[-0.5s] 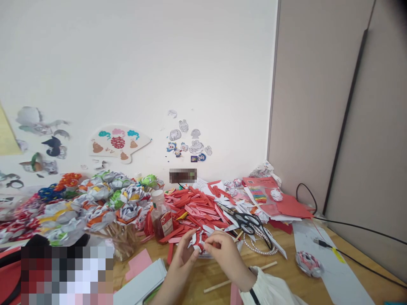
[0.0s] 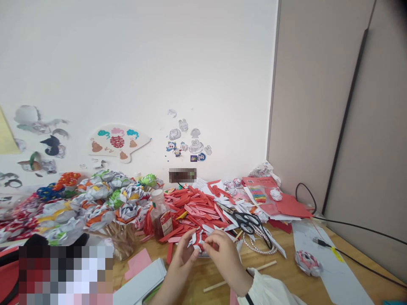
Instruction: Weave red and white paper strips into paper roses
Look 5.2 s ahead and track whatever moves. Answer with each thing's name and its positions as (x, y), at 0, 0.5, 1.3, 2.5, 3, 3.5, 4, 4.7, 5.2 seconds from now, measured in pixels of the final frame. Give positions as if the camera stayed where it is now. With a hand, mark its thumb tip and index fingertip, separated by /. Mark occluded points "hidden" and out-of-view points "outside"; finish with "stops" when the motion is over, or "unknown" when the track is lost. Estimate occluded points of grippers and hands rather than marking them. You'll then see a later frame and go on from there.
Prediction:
left hand: (199, 246)/(195, 231) (197, 244)/(194, 231) (198, 246)/(194, 231) (189, 241)/(192, 226) (198, 246)/(195, 225) (195, 246)/(195, 231) (196, 245)/(196, 231) (198, 246)/(198, 233) (199, 248)/(199, 235)
right hand: (204, 243)/(203, 248) (206, 240)/(202, 247) (202, 242)/(201, 248) (208, 237)/(205, 235) (211, 235)/(205, 234) (205, 242)/(205, 244) (207, 238)/(204, 245) (204, 241)/(203, 246) (204, 243)/(203, 248)

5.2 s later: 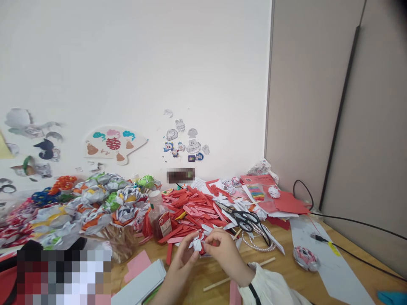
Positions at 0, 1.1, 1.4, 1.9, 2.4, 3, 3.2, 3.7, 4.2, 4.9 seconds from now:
left hand: (198, 248)/(198, 235) (188, 240)/(194, 230) (196, 249)/(197, 232) (197, 251)/(194, 230) (199, 253)/(195, 233) stops
right hand: (203, 243)/(202, 248) (206, 235)/(205, 241) (205, 240)/(204, 244) (205, 243)/(203, 245) (205, 246)/(202, 249) (206, 246)/(202, 249) (204, 248)/(202, 251) (203, 248)/(201, 251) (207, 237)/(204, 244) (205, 241)/(205, 250)

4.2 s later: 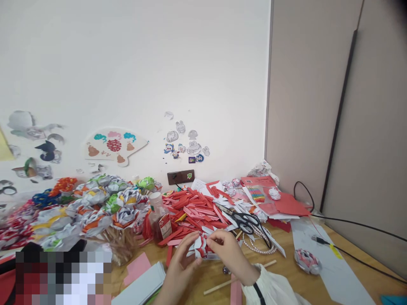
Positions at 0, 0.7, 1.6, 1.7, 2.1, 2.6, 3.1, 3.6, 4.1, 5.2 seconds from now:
left hand: (200, 257)/(199, 237) (199, 257)/(199, 242) (201, 258)/(201, 245) (201, 257)/(201, 245) (200, 257)/(200, 245) (185, 241)/(192, 230) (190, 245)/(199, 236) (192, 247)/(198, 236) (192, 246)/(199, 237) (189, 244)/(194, 233)
right hand: (208, 239)/(205, 246) (206, 243)/(206, 253) (203, 248)/(205, 253) (203, 249)/(205, 253) (202, 249)/(204, 253) (208, 233)/(208, 240) (206, 243)/(205, 245) (207, 243)/(208, 247) (206, 242)/(205, 249) (203, 249)/(203, 252)

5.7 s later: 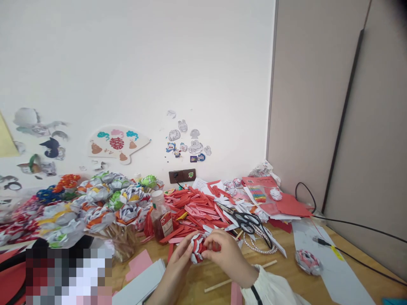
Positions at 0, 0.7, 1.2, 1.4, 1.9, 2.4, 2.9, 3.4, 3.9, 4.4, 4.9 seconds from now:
left hand: (193, 242)/(197, 233) (196, 245)/(198, 233) (198, 250)/(200, 235) (200, 252)/(201, 237) (197, 251)/(199, 236) (187, 240)/(195, 230) (192, 242)/(196, 232) (193, 243)/(197, 233) (195, 244)/(198, 234) (188, 242)/(197, 234) (191, 243)/(200, 236)
right hand: (203, 254)/(203, 250) (204, 252)/(203, 249) (206, 251)/(203, 251) (205, 252)/(206, 251) (206, 251)/(204, 251) (209, 239)/(206, 242) (204, 249)/(201, 248) (205, 252)/(202, 250) (205, 255)/(204, 253) (207, 247)/(203, 246) (204, 256)/(203, 256)

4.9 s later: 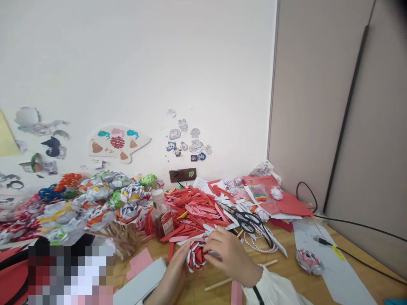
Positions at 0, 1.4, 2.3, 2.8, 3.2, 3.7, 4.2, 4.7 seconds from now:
red and white woven paper rose: (196, 255) (197, 253) (196, 252) (197, 251) (196, 251) (197, 252) (192, 248) (191, 247)
right hand: (204, 254)/(203, 255) (206, 244)/(206, 251) (205, 245)/(204, 250) (202, 250)/(203, 255) (203, 248)/(205, 254) (202, 250)/(205, 255) (202, 258)/(195, 251) (211, 239)/(204, 241)

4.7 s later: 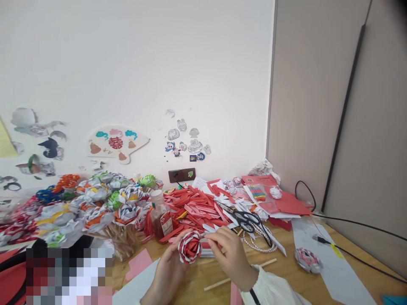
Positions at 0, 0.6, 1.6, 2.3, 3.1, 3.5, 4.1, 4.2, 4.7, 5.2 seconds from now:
red and white woven paper rose: (190, 247) (189, 251) (193, 253) (196, 254) (197, 251) (197, 250) (191, 246) (189, 245) (197, 238) (189, 244)
left hand: (182, 240)/(187, 230) (184, 241)/(185, 235) (189, 239)/(195, 236) (192, 243)/(198, 235) (193, 245)/(199, 237) (194, 246)/(199, 236) (185, 236)/(190, 229) (183, 236)/(187, 228) (189, 243)/(190, 229) (198, 252)/(185, 230)
right hand: (210, 239)/(203, 241) (199, 250)/(201, 255) (205, 245)/(204, 251) (206, 242)/(205, 249) (207, 243)/(206, 250) (207, 243)/(206, 250) (210, 238)/(206, 241) (208, 244)/(202, 239) (201, 249)/(198, 230) (204, 256)/(194, 234)

